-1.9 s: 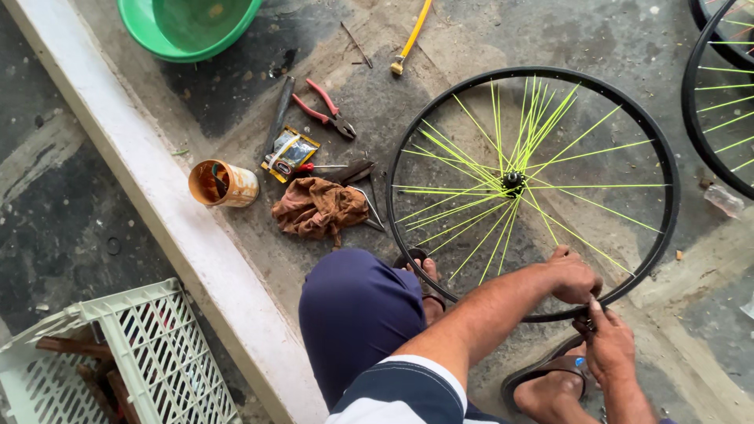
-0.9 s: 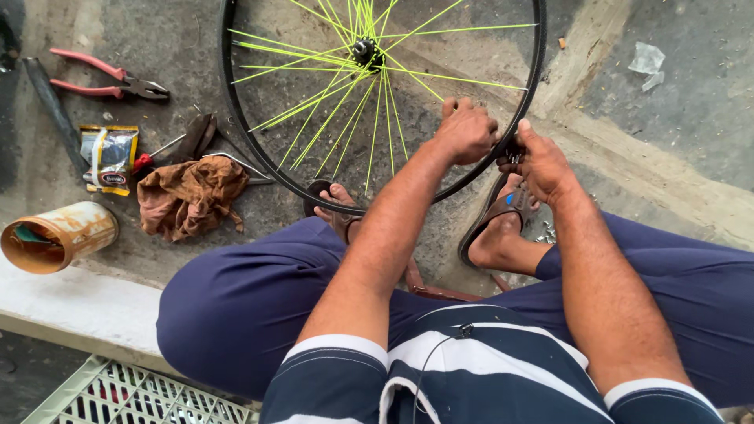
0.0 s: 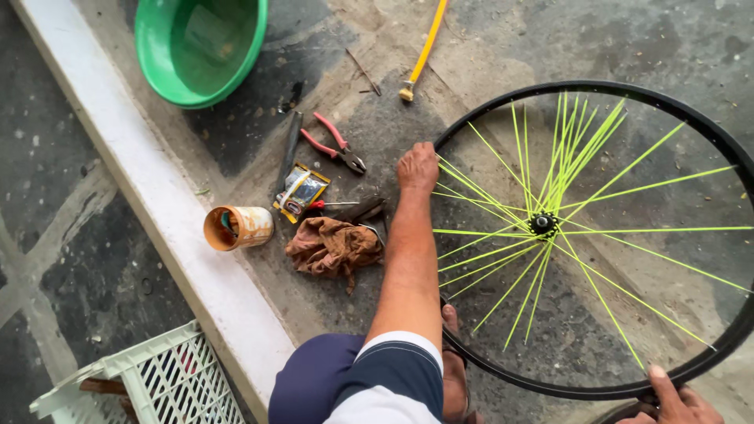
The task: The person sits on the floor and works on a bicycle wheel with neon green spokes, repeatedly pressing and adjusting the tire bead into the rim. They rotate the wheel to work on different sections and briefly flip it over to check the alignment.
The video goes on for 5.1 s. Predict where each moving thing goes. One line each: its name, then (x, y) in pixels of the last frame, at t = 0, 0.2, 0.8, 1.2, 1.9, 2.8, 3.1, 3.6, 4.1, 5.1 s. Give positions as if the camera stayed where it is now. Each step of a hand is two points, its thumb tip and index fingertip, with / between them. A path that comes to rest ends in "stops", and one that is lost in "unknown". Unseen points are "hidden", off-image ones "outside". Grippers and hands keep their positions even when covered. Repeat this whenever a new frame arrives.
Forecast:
black bicycle wheel with neon green spokes: (560, 231) (557, 229) (551, 236) (550, 247) (541, 252) stops
left hand: (434, 156)/(429, 152) (434, 156)/(423, 153) (429, 158)/(425, 147) (445, 141)/(449, 129) (469, 127)/(479, 115) (472, 126)/(482, 115) (477, 128)/(481, 119) (482, 128)/(484, 115) (499, 123)/(508, 107) (578, 109)/(598, 101)
right hand: (657, 372)/(646, 391) (654, 367)/(642, 385) (642, 370)/(637, 385) (644, 382)/(637, 399) (630, 379)/(624, 395) (635, 390)/(633, 400) (636, 390)/(633, 401) (639, 385)/(636, 398) (634, 385)/(632, 399) (638, 393)/(640, 404)

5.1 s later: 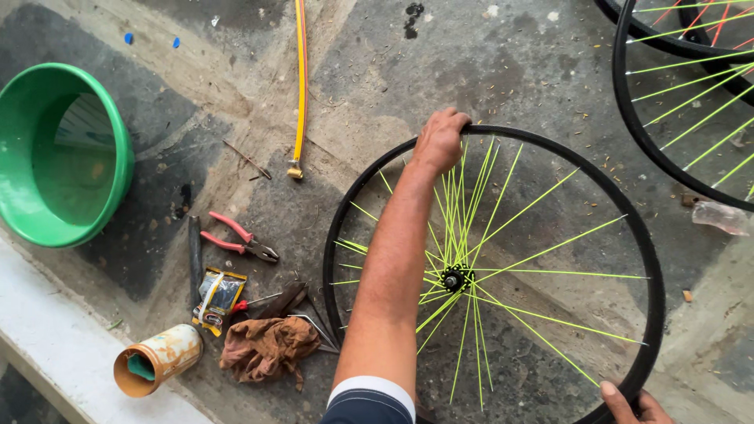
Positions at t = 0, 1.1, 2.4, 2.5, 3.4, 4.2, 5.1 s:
black bicycle wheel with neon green spokes: (476, 280) (472, 283) (470, 265) (468, 263) (458, 255) (473, 276) (462, 259)
left hand: (454, 134)/(468, 122) (458, 133)/(467, 122) (436, 297)/(432, 293) (475, 331)/(460, 318) (441, 303)/(429, 289) (413, 328)/(408, 321) (478, 317)/(483, 319)
right hand: (606, 381)/(612, 388) (607, 384)/(613, 385) (616, 336)/(625, 354) (599, 340)/(612, 361) (599, 356)/(602, 385) (614, 334)/(612, 355) (600, 345)/(624, 352)

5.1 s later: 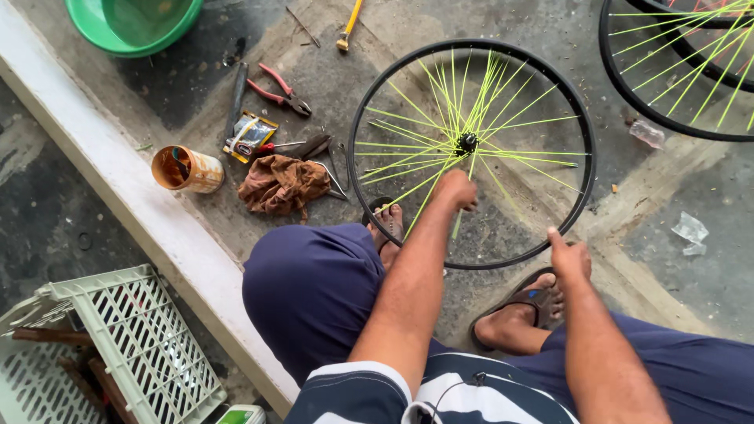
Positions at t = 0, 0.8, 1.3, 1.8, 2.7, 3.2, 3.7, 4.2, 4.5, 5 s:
black bicycle wheel with neon green spokes: (469, 148) (464, 143) (461, 144) (463, 144) (462, 152) (461, 149) (457, 142) (450, 142) stops
left hand: (470, 190)/(472, 194) (499, 199)/(494, 196) (482, 180)/(461, 184) (434, 143)/(435, 140) (513, 214)/(514, 216) (518, 224)/(502, 226) (507, 237)/(504, 239) (520, 225)/(516, 230) stops
right hand: (547, 231)/(559, 243) (521, 236)/(528, 255) (507, 235)/(526, 244) (521, 233)/(543, 243) (521, 239)/(556, 232) (537, 241)/(551, 234) (553, 237)/(552, 232) (544, 239)/(548, 238) (530, 244)/(534, 240) (524, 242)/(527, 236)

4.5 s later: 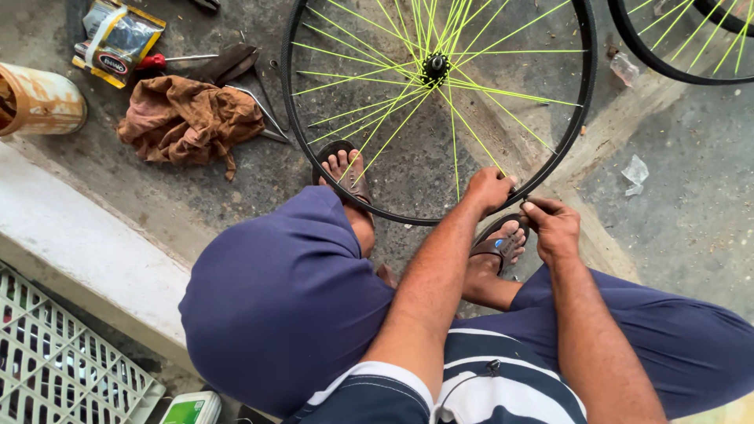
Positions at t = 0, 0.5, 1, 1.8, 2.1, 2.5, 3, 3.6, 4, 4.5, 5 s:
left hand: (514, 179)/(505, 184) (519, 180)/(509, 186) (518, 180)/(509, 187) (516, 183)/(504, 183) (515, 184)/(501, 186) (523, 184)/(512, 192) (521, 188)/(512, 195) (519, 185)/(505, 196) (523, 183)/(508, 195) (525, 190)/(523, 183) (524, 189)/(516, 187)

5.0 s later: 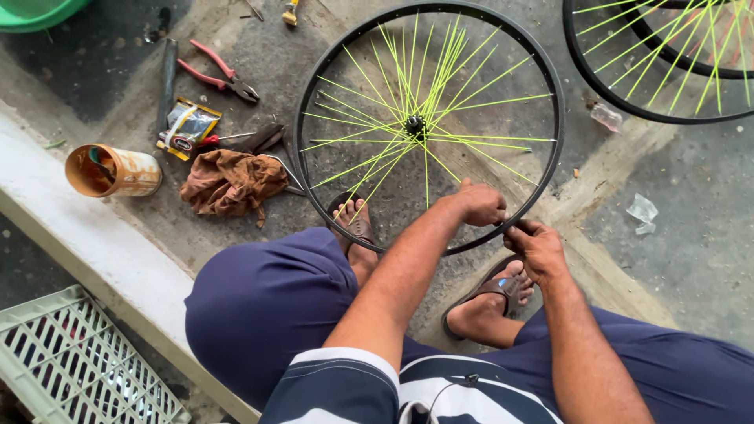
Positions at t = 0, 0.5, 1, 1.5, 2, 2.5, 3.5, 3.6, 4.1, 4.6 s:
left hand: (503, 220)/(498, 220) (502, 219)/(499, 215) (501, 219)/(498, 217) (501, 222)/(499, 217) (497, 219)/(492, 208) (454, 240)/(451, 231) (492, 210)/(483, 207) stops

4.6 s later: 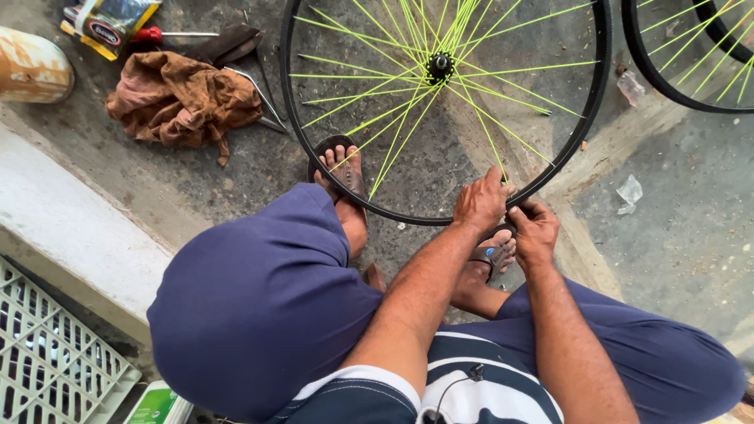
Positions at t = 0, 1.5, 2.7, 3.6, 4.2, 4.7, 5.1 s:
left hand: (511, 187)/(497, 181) (503, 195)/(508, 181) (505, 196)/(509, 177) (505, 191)/(513, 175) (503, 195)/(513, 179) (438, 118)/(438, 94) (444, 69)/(436, 63)
right hand: (512, 209)/(514, 203) (502, 201)/(506, 197) (504, 198)/(509, 188) (511, 197)/(510, 195) (516, 190)/(514, 191) (495, 190)/(495, 196) (494, 191)/(493, 197)

